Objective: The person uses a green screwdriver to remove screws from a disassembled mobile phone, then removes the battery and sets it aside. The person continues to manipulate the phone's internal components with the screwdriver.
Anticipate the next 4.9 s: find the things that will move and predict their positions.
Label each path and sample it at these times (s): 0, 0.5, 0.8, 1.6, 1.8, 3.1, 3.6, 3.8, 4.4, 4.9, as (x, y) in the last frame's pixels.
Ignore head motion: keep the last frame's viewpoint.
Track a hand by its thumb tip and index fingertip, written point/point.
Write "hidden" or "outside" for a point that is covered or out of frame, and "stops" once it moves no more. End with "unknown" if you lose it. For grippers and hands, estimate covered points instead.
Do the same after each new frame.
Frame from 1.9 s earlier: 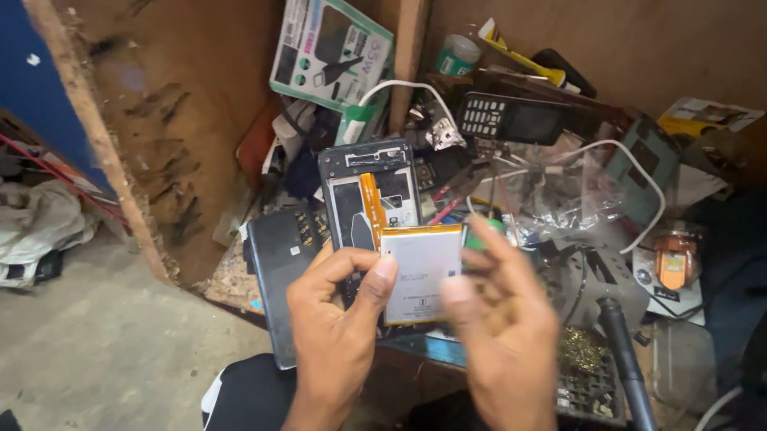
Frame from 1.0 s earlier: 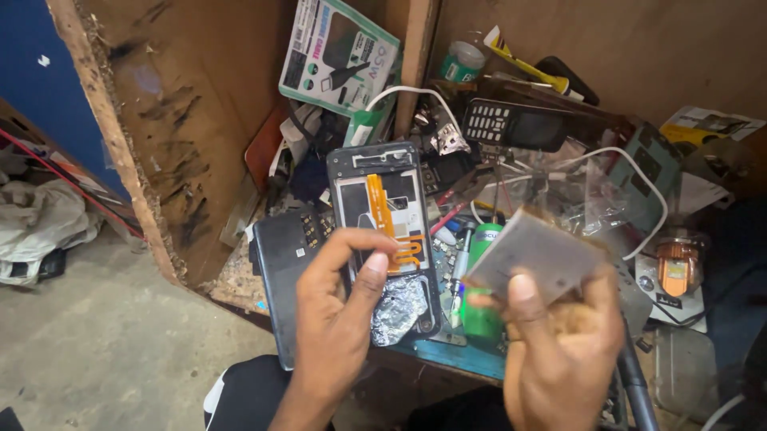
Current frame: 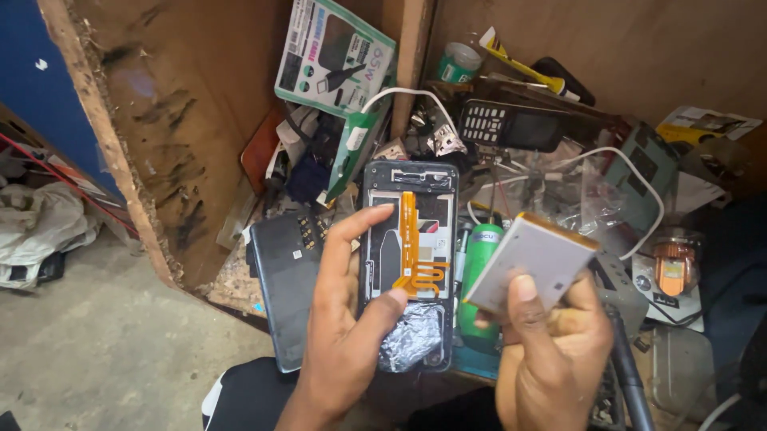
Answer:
opened dark smartphone body: (409, 266) (436, 257) (446, 238) (403, 301) (426, 265) (385, 274) (381, 265) (380, 268) (386, 278) (385, 303)
silver phone battery with yellow edge: (530, 271) (523, 270) (535, 272) (490, 284) (507, 276) (451, 308) (452, 322) (454, 317) (526, 287) (456, 290)
left hand: (397, 298)/(385, 215) (422, 306)/(389, 203) (437, 327)/(402, 217) (365, 276)/(371, 228) (310, 248)/(349, 220) (335, 249)/(368, 215) (327, 249)/(354, 215) (323, 249)/(351, 215) (386, 270)/(355, 209) (356, 254)/(355, 244)
right hand: (523, 280)/(533, 246) (519, 277)/(523, 237) (529, 281)/(541, 239) (499, 284)/(498, 251) (520, 277)/(513, 244) (447, 309)/(466, 279) (461, 361)/(450, 338) (468, 363)/(459, 335) (550, 283)/(557, 247) (470, 301)/(486, 273)

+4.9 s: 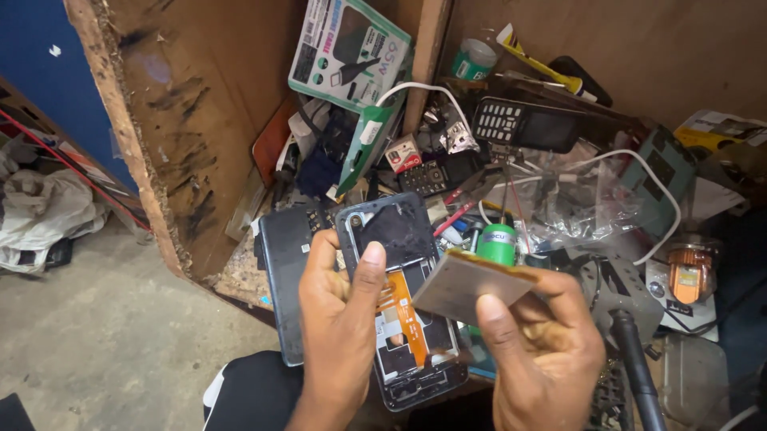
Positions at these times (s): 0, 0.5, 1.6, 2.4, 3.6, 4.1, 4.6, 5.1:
opened dark smartphone body: (401, 302) (402, 301) (402, 301) (401, 294) (437, 312) (439, 315) (435, 312) (397, 305)
silver phone battery with yellow edge: (473, 291) (427, 316) (421, 320) (418, 311) (440, 343) (445, 345) (441, 346) (458, 330)
left hand: (374, 250)/(372, 240) (373, 248)/(380, 240) (369, 251)/(366, 210) (373, 252)/(363, 206) (417, 274)/(404, 214) (423, 280)/(409, 216) (416, 275)/(404, 220) (368, 252)/(361, 208)
right hand: (488, 303)/(505, 275) (447, 318)/(468, 269) (437, 319)/(459, 255) (427, 335)/(425, 317) (445, 323)/(463, 305) (445, 323)/(469, 298) (446, 324)/(465, 302) (484, 304)/(494, 281)

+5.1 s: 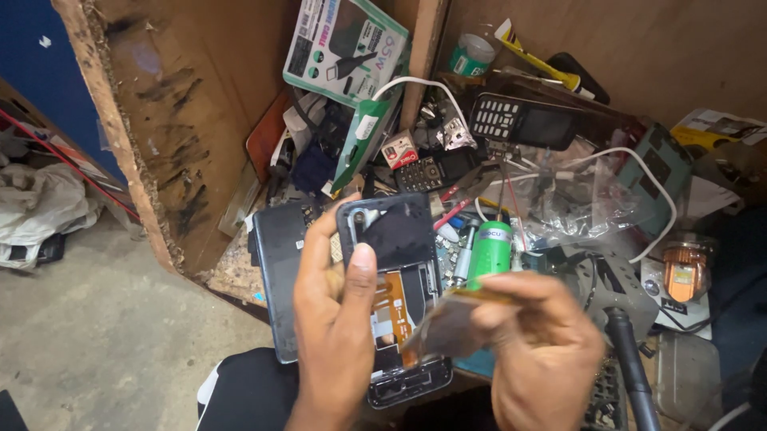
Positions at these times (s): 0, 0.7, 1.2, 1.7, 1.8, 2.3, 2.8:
opened dark smartphone body: (394, 299) (391, 286) (406, 279) (397, 288) (404, 291) (420, 295) (422, 296)
silver phone battery with yellow edge: (455, 324) (441, 364) (445, 352) (429, 319) (429, 316) (428, 313) (425, 319)
left hand: (365, 245)/(358, 200) (358, 237)/(352, 193) (432, 277)/(392, 212) (379, 242)/(390, 219) (388, 245)/(401, 225) (391, 253)/(414, 225) (397, 256)/(416, 218)
right hand: (482, 299)/(492, 276) (426, 320)/(416, 288) (438, 311)/(436, 274) (444, 300)/(448, 252) (448, 302)/(455, 262) (442, 297)/(457, 257) (437, 300)/(471, 255)

